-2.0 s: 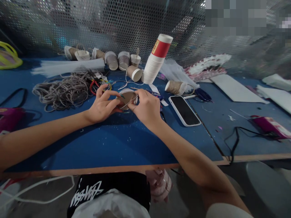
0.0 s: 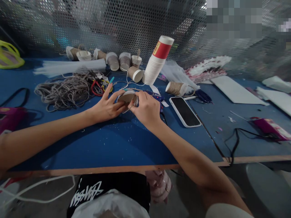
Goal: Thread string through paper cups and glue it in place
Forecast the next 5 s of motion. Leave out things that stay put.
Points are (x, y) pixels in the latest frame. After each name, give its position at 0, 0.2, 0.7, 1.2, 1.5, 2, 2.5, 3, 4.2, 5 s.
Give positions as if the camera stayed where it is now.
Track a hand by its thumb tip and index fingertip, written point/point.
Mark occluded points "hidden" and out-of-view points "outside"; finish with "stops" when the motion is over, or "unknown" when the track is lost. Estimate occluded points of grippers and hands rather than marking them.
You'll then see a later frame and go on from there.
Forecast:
twine-wrapped paper cup with cardboard lid and string loop: (127, 99) (128, 100) (129, 100) (127, 100) (124, 97) (125, 96) (125, 97) (126, 97) (124, 93) (124, 93)
left hand: (123, 107)/(129, 104) (122, 106)/(127, 105) (122, 105)/(127, 106) (123, 112)/(123, 102) (120, 109)/(120, 86) (120, 107)/(123, 86) (121, 106)/(124, 87) (121, 105)/(124, 87) (121, 103)/(121, 84) (121, 102)/(122, 85)
right hand: (136, 99)/(134, 97) (135, 99)/(134, 97) (135, 99)/(135, 97) (133, 101)/(135, 96) (132, 98)/(136, 96) (131, 98)/(133, 94) (133, 98)/(133, 92) (133, 99)/(132, 91) (132, 93)/(134, 90) (133, 94)/(135, 89)

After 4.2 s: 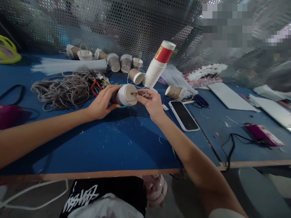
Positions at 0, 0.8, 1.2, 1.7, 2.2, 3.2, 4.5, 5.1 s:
twine-wrapped paper cup with cardboard lid and string loop: (125, 95) (125, 95) (124, 94) (124, 94) (125, 97) (126, 98) (128, 102) (128, 101)
left hand: (122, 105)/(123, 86) (121, 104)/(123, 87) (121, 104)/(122, 87) (121, 103)/(122, 86) (121, 106)/(124, 88) (121, 108)/(124, 89) (122, 110)/(127, 92) (123, 109)/(127, 91)
right hand: (133, 95)/(135, 93) (134, 97)/(136, 91) (135, 97)/(142, 83) (135, 96)/(135, 92) (133, 101)/(134, 94) (132, 102)/(132, 93) stops

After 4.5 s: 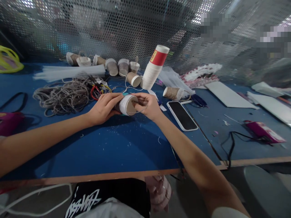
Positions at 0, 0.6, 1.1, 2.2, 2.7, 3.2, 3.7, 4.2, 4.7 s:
twine-wrapped paper cup with cardboard lid and string loop: (126, 105) (126, 104) (125, 103) (125, 102) (125, 103) (125, 103) (125, 102) (125, 101) (121, 96)
left hand: (120, 112)/(124, 95) (121, 112)/(124, 94) (120, 111)/(123, 93) (120, 111)/(122, 92) (120, 112)/(123, 92) (120, 112)/(123, 93) (120, 111)/(122, 92) (120, 111)/(123, 92) (116, 101)/(116, 87)
right hand: (130, 104)/(128, 97) (130, 106)/(129, 98) (130, 106)/(128, 96) (137, 108)/(131, 94) (137, 109)/(131, 95) (137, 108)/(131, 94) (135, 109)/(129, 95) (136, 110)/(129, 93) (146, 88)/(147, 78)

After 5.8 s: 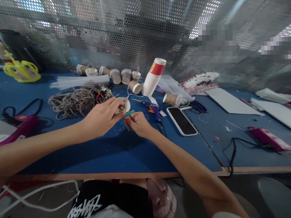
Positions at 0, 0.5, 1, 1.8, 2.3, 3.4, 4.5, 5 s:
twine-wrapped paper cup with cardboard lid and string loop: (123, 108) (118, 104) (118, 104) (118, 105) (124, 106) (124, 118) (137, 109) (137, 106)
left hand: (123, 111)/(121, 109) (125, 115)/(119, 121) (115, 107)/(113, 116) (98, 97)/(106, 92) (121, 109)/(120, 100) (115, 95)/(124, 95) (119, 122)/(123, 91) (124, 116)/(132, 112)
right hand: (123, 116)/(129, 129) (124, 119)/(128, 127) (122, 114)/(124, 127) (119, 116)/(128, 96) (117, 118)/(127, 97) (121, 132)/(122, 103) (134, 106)/(146, 96) (127, 112)/(143, 94)

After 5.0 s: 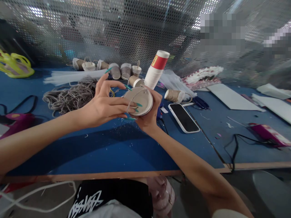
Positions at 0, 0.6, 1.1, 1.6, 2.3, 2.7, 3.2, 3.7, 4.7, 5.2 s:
twine-wrapped paper cup with cardboard lid and string loop: (140, 103) (138, 103) (137, 104) (126, 108) (122, 110) stops
left hand: (125, 114)/(134, 109) (124, 107)/(133, 106) (123, 107)/(131, 109) (120, 100)/(121, 105) (115, 104)/(119, 108) (120, 108)/(120, 114) (120, 111)/(121, 116) (120, 111)/(120, 117) (118, 108)/(118, 115) (117, 106)/(118, 111)
right hand: (128, 109)/(146, 89) (125, 112)/(143, 90) (124, 113)/(142, 91) (117, 118)/(131, 93) (128, 104)/(127, 102) (130, 111)/(130, 109) (131, 112)/(129, 109) (131, 110)/(132, 112) (130, 108)/(127, 108) (130, 111)/(126, 105)

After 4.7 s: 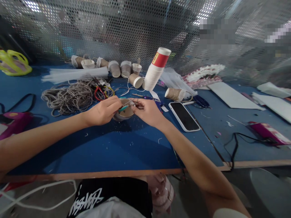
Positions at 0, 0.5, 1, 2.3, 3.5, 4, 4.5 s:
twine-wrapped paper cup with cardboard lid and string loop: (123, 111) (122, 110) (122, 108) (126, 103) (125, 102) stops
left hand: (118, 107)/(118, 114) (117, 105)/(118, 110) (118, 97)/(119, 104) (112, 96)/(113, 95) (112, 100)/(117, 90) (113, 100)/(119, 88) (116, 99)/(117, 86)
right hand: (130, 107)/(127, 107) (131, 110)/(127, 104) (131, 101)/(128, 95) (124, 109)/(134, 90) (125, 111)/(128, 99) (124, 112)/(119, 103) (125, 111)/(120, 102)

